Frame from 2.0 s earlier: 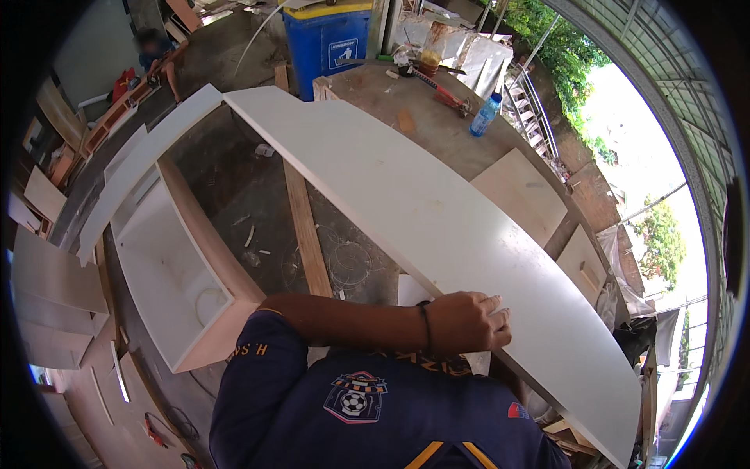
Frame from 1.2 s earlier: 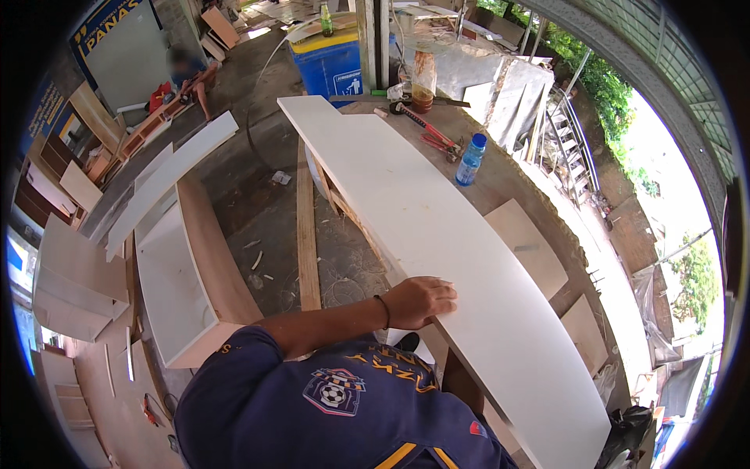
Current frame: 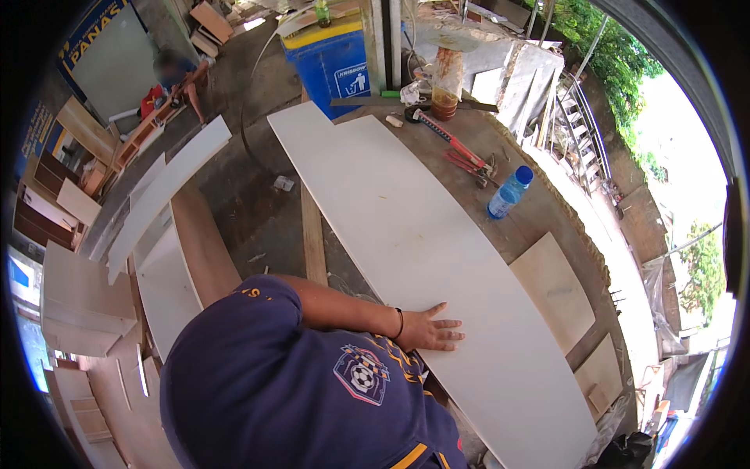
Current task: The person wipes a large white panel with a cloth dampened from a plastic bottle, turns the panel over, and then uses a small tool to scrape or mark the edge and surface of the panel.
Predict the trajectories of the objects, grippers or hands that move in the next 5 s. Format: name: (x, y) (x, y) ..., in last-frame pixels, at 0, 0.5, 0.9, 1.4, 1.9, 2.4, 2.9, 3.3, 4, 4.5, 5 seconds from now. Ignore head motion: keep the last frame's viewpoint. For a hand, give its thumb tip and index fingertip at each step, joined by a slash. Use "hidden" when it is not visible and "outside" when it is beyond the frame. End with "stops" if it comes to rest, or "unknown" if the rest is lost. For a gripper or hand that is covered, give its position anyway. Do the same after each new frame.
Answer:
large white notched panel: (428, 258) (430, 259) (425, 261) (434, 266) (502, 386) stops
small white edge trimmer: (394, 120) (394, 120) (394, 120) (394, 120) (400, 129) (432, 188) (460, 436) (471, 434) outside outside outside
left hand: (412, 346)/(452, 347) (417, 353)/(450, 353) (416, 347)/(450, 351) (421, 266)/(434, 259) (403, 136)/(400, 131) (436, 173)/(441, 181) (480, 397)/(484, 386) (550, 345)/(553, 326) (531, 357)/(552, 338) stops

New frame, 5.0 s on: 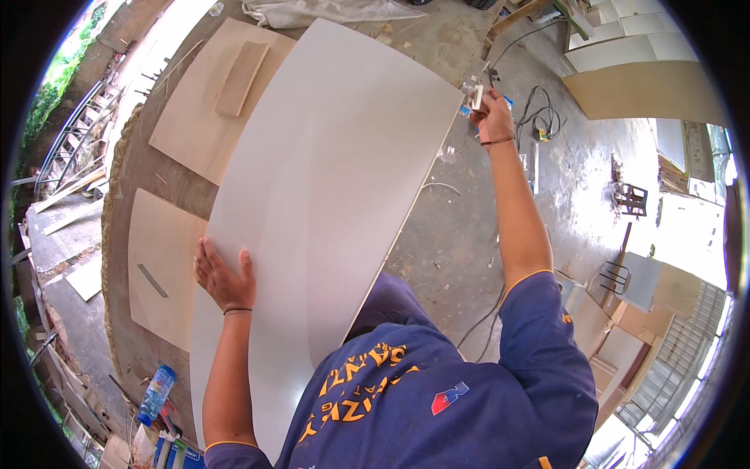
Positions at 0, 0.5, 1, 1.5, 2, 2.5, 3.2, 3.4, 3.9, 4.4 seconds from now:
small white edge trimmer: (477, 98) (464, 117) (459, 114) (462, 104) (403, 233) (474, 123) (467, 92) (469, 89) (479, 88) (465, 84)
right hand: (486, 92)/(482, 87) (470, 110)/(462, 118) (473, 103)/(455, 108) (472, 94)/(455, 105) (395, 226)/(397, 230) (480, 111)/(475, 103) (471, 81)/(472, 77) (469, 89)/(469, 79) (489, 72)/(472, 84) (466, 70)/(463, 80)

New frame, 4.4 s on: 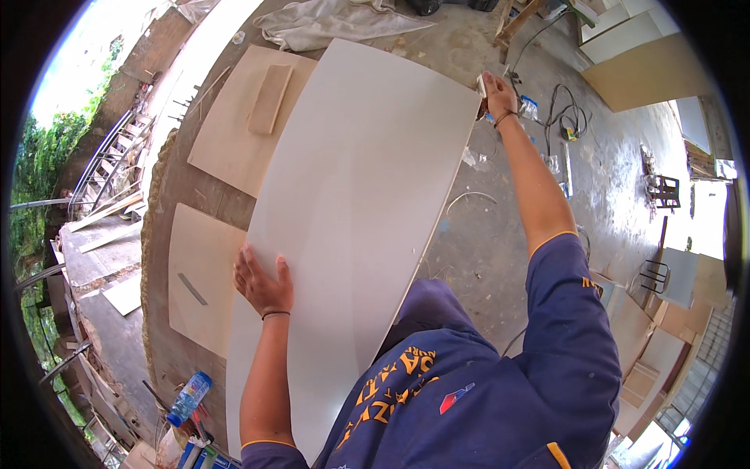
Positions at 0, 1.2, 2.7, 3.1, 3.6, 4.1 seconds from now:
small white edge trimmer: (482, 87) (479, 99) (413, 264) (408, 266) (415, 259) (399, 291)
left hand: (278, 258)/(247, 245) (276, 257)/(244, 243) (284, 233)/(251, 221) (292, 270)/(268, 249) (276, 415)/(258, 402) (274, 410)/(258, 398)
right hand: (481, 73)/(481, 83) (483, 85)/(486, 92) (419, 258)/(422, 253) (411, 259)/(417, 255) (417, 252)/(423, 250) (401, 287)/(408, 283)

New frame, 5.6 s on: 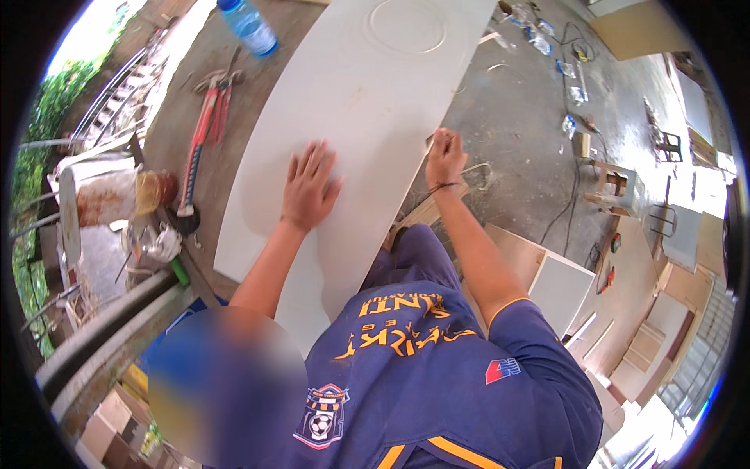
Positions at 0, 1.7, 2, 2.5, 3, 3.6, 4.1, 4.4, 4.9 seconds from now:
large white notched panel: (369, 76) (369, 76) (369, 76) (369, 76) (347, 84) (347, 53) (378, 40) stops
small white edge trimmer: (431, 141) (344, 319) (331, 345) (330, 358) (400, 366) (481, 344) (489, 271) (510, 264) (550, 196)
left hand: (336, 180)/(333, 155) (281, 236)/(266, 211) (282, 234)/(267, 210) (281, 230)/(267, 207) (368, 318)/(369, 292) (357, 297)/(337, 273) (382, 182)/(349, 160) (404, 74)/(362, 61) (520, 99)/(513, 90)
right hand: (437, 131)/(439, 135) (343, 325)/(349, 319) (331, 350)/(336, 344) (324, 366)/(329, 359) (408, 361)/(405, 358) (490, 340)/(485, 337) (495, 266)/(489, 266) (518, 256)/(512, 257) (556, 186)/(551, 189)

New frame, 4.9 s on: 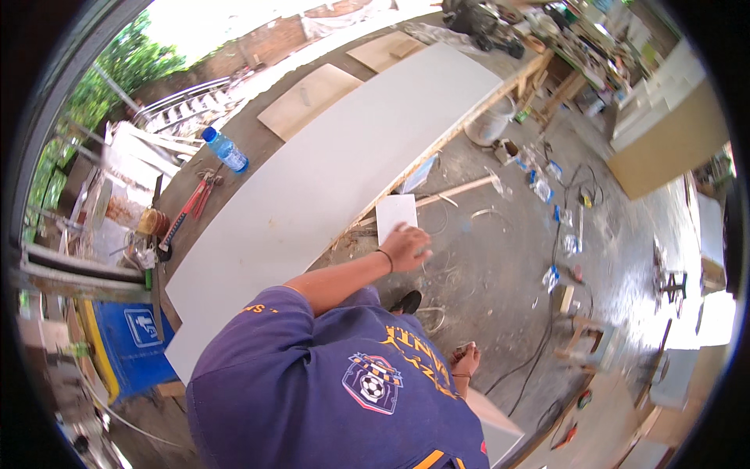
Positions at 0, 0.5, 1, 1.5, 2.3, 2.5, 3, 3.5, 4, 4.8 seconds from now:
small white edge trimmer: (462, 352) (484, 227) (424, 136) (370, 86) (326, 73) stops
flat grey metal blade: hidden (303, 96) (303, 96) (343, 95) (489, 89) (493, 96) (473, 110) (491, 96) (491, 93) (507, 91)
left hand: (426, 253)/(425, 243) (318, 136)/(313, 139) (308, 117)/(302, 121) (336, 109)/(336, 112) (477, 98)/(468, 94) (486, 110)/(484, 101) (430, 104)/(417, 91) unknown
right hand: (474, 343)/(469, 345) (478, 225)/(488, 221) (421, 135)/(425, 126) (372, 89)/(370, 74) (494, 91)/(500, 84) (492, 117)/(486, 108) (472, 122)/(474, 122) (492, 108)/(491, 107) (493, 107)/(492, 105) (508, 101)/(508, 103)

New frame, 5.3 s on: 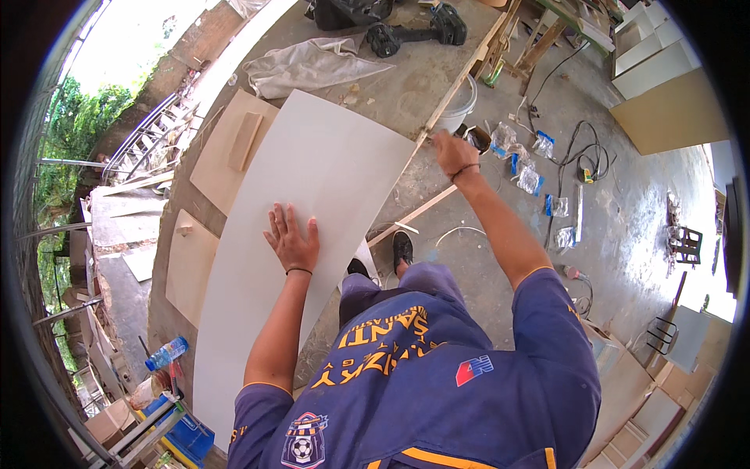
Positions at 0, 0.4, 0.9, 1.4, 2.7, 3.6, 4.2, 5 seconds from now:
flat grey metal blade: (427, 134) (406, 154) (401, 163) (425, 131) (403, 150) (414, 146) (396, 171) (410, 146)
right hand: (432, 146)/(432, 144) (418, 162)/(420, 161) (413, 175)/(412, 171) (434, 140)/(435, 139) (416, 159)/(418, 157) (422, 151)/(422, 149) (407, 174)/(409, 173) (423, 154)/(425, 154)

